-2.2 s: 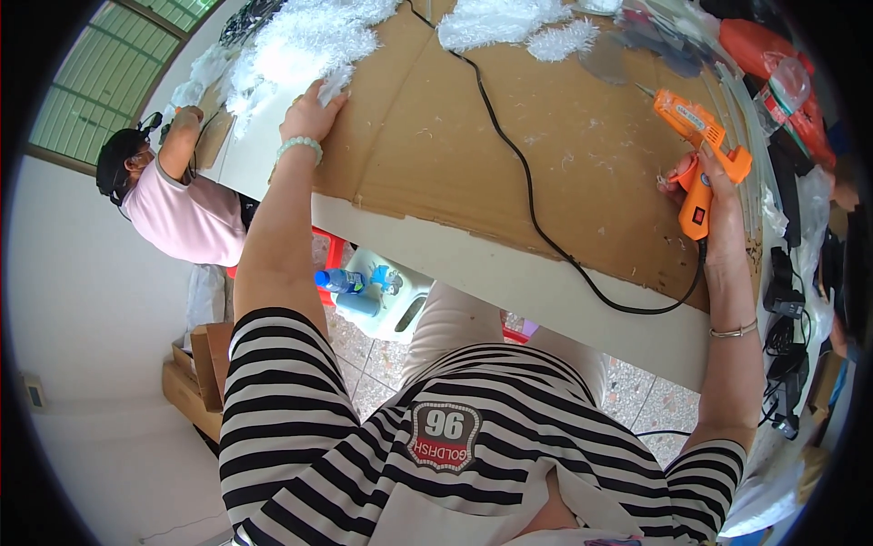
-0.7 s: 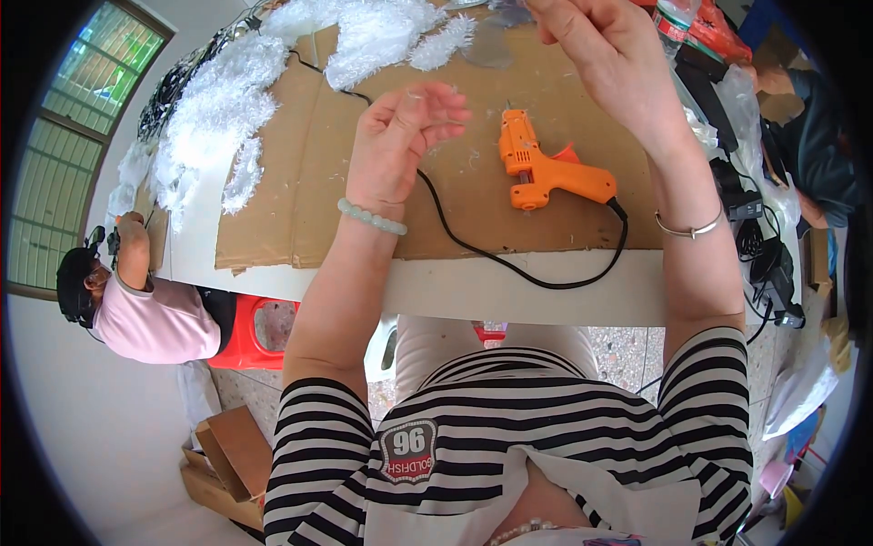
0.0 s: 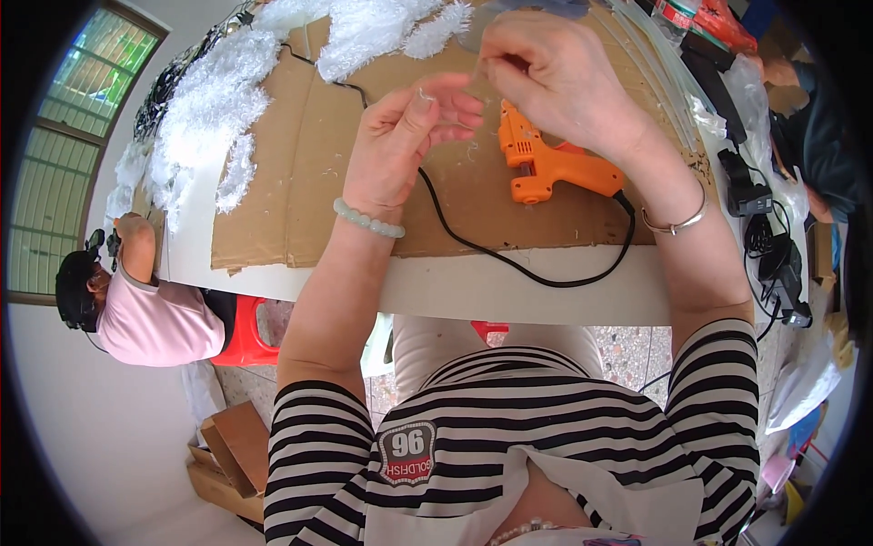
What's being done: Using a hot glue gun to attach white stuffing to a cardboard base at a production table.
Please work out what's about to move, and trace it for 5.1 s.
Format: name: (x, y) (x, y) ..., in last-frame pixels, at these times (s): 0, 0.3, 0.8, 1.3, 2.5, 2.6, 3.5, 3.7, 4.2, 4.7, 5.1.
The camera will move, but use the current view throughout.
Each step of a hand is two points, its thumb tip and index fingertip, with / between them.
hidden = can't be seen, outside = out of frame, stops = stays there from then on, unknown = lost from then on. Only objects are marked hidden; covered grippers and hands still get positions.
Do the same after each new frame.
left hand: (414, 86)/(458, 92) (372, 78)/(414, 98) (452, 107)/(436, 83) (402, 83)/(418, 79) (444, 112)/(454, 109) (441, 113)/(448, 115) (406, 145)/(414, 134) (331, 238)/(337, 226) (284, 385)/(294, 379) (303, 407)/(294, 400) (305, 417)/(322, 418)
right hand: (493, 58)/(497, 57) outside/(540, 18) (491, 14)/(444, 56) outside/(461, 25) (449, 102)/(438, 63) (453, 91)/(446, 50) (415, 131)/(409, 118) (396, 150)/(385, 130) (428, 93)/(417, 96) (430, 119)/(418, 114) (407, 168)/(409, 158)

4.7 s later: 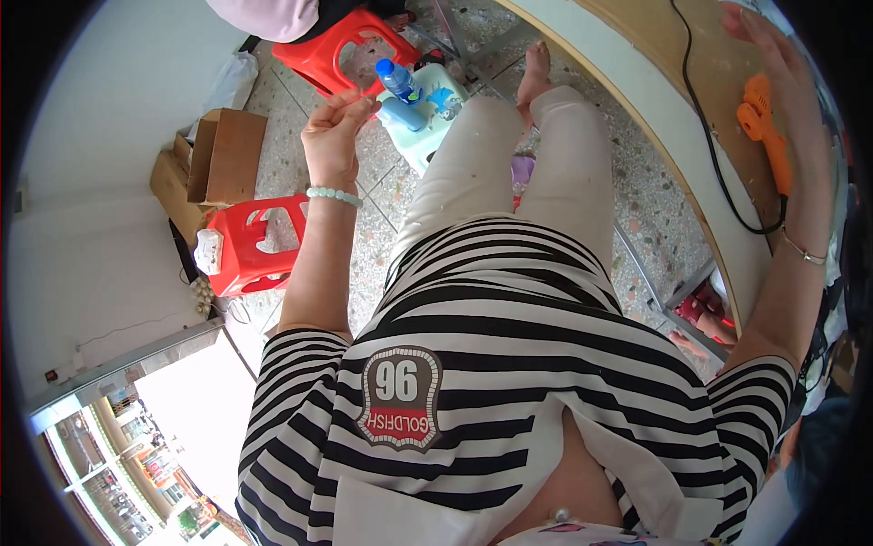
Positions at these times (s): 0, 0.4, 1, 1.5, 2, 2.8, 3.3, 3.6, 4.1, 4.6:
white fluffy fabric cutout: (744, 5) (744, 5) (744, 5) (744, 5) (744, 5) (744, 5) (744, 5) (744, 5) outside outside
left hand: (359, 101)/(355, 90) (350, 111)/(364, 126) (387, 197)/(387, 191) (561, 117)/(573, 107) unknown

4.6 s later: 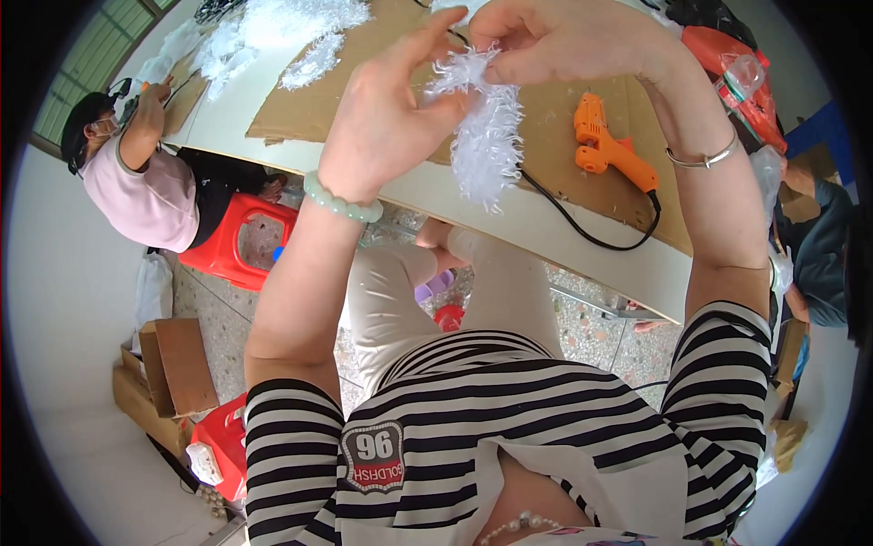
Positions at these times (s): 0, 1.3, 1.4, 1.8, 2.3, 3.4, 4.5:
orange hot glue gun: (606, 147) (606, 147) (606, 147) (606, 147) (607, 144) (653, 190) (653, 190)
white fluffy fabric cutout: (484, 120) (518, 41) (520, 46) (499, 89) (516, 88) (562, 83) (525, 116)
left hand: (460, 96)/(453, 16) (464, 16)/(459, 37) (475, 28)/(464, 44) (467, 61)/(451, 56) (506, 51)/(491, 44) (531, 51)/(515, 42) (488, 84)/(512, 68)
right hand: (498, 71)/(511, 69) (583, 28)/(581, 41) (586, 36)/(585, 49) (592, 56)/(594, 64) (622, 177)/(629, 144) (608, 93)/(610, 107) (544, 104)/(551, 107)

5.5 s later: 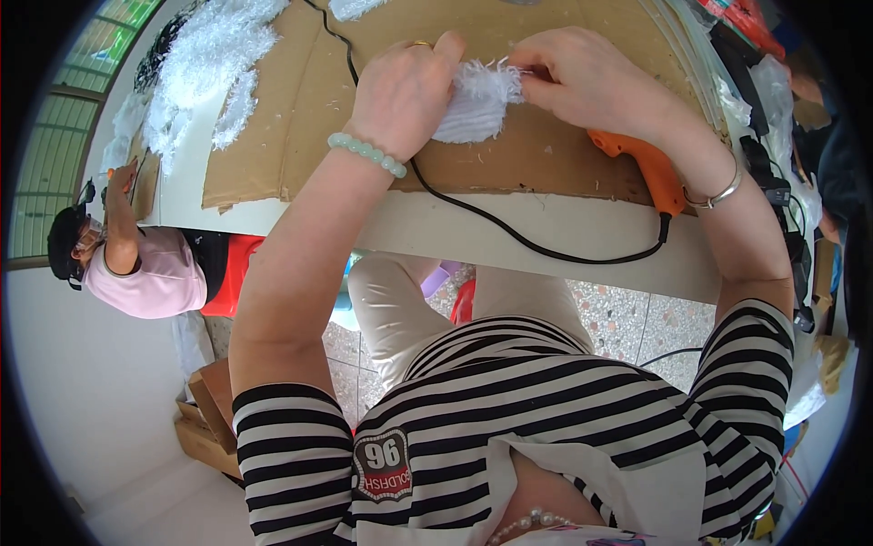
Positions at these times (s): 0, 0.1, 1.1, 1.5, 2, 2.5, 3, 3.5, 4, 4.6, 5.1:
white fluffy fabric cutout: (477, 100) (480, 95) (504, 79) (490, 89) (501, 78) (486, 74) stops
grey translucent plastic cutouts: outside outside outside outside outside outside outside outside outside (566, 2) (592, 9)
left hand: (440, 72)/(443, 55) (441, 79)/(443, 66) (464, 99)/(483, 80) (464, 105)/(475, 77) (482, 98)/(467, 65) (510, 132)/(497, 99) (510, 134)/(501, 97) (513, 131)/(499, 105) (510, 135)/(500, 103) (503, 130)/(498, 97) (507, 129)/(505, 94)
right hand: (526, 91)/(525, 80) (535, 78)/(541, 76) (572, 62)/(567, 53) (541, 90)/(531, 77) (547, 91)/(532, 74) (604, 9)/(607, 5) (515, 0)/outside outside outside outside outside

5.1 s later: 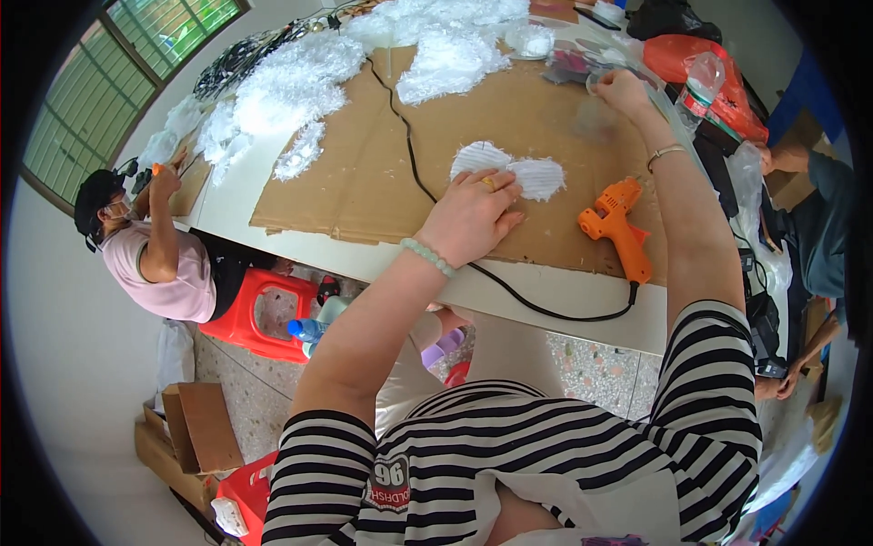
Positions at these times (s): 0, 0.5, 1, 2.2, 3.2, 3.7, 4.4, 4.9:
clear plastic cutout: (600, 85) (574, 69) (533, 125) (509, 176) (507, 166) stops
left hand: (514, 215)/(516, 188) (508, 218)/(508, 191) (512, 212)/(509, 188) (468, 170)/(473, 155) (463, 143)/(468, 136) (470, 149)/(471, 138) (467, 152)/(465, 137) (457, 150)/(459, 133)
right hand: (589, 89)/(598, 87) (586, 68)/(580, 65) (595, 100)/(569, 102) (540, 165)/(525, 158) (565, 156)/(539, 139) (568, 154)/(543, 131) (570, 166)/(538, 144) (571, 166)/(538, 148)

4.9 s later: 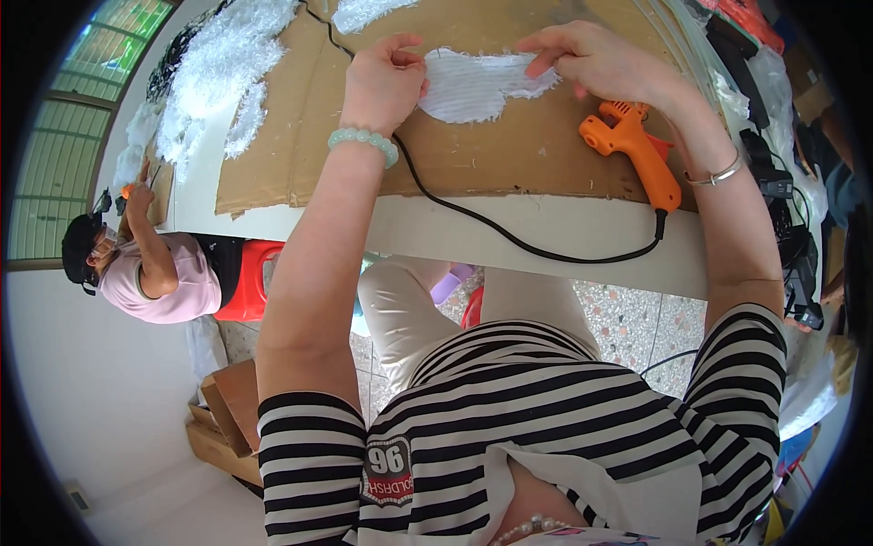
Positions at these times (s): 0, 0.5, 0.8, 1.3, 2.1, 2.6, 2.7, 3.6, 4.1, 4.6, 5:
orange hot glue gun: (629, 142) (629, 142) (629, 142) (629, 142) (629, 142) (629, 142) (629, 142) (629, 128) (661, 67) (533, 48) (506, 46)
left hand: (420, 66)/(419, 47) (440, 85)/(446, 71) (464, 143)/(467, 127) (462, 149)/(467, 132) (488, 137)/(487, 111) (489, 138)/(486, 116) (492, 131)/(489, 112) (495, 120)/(493, 109) (489, 121)/(490, 109) (491, 140)/(494, 118) (494, 142)/(493, 118)
right hand: (568, 65)/(522, 48) (558, 60)/(522, 51) (557, 62)/(526, 56) (534, 62)/(520, 53) (548, 46)/(520, 30) outside (628, 16)/outside (655, 178)/(663, 133) (692, 129)/(655, 88) (578, 60)/(555, 72) (536, 59)/(531, 74)

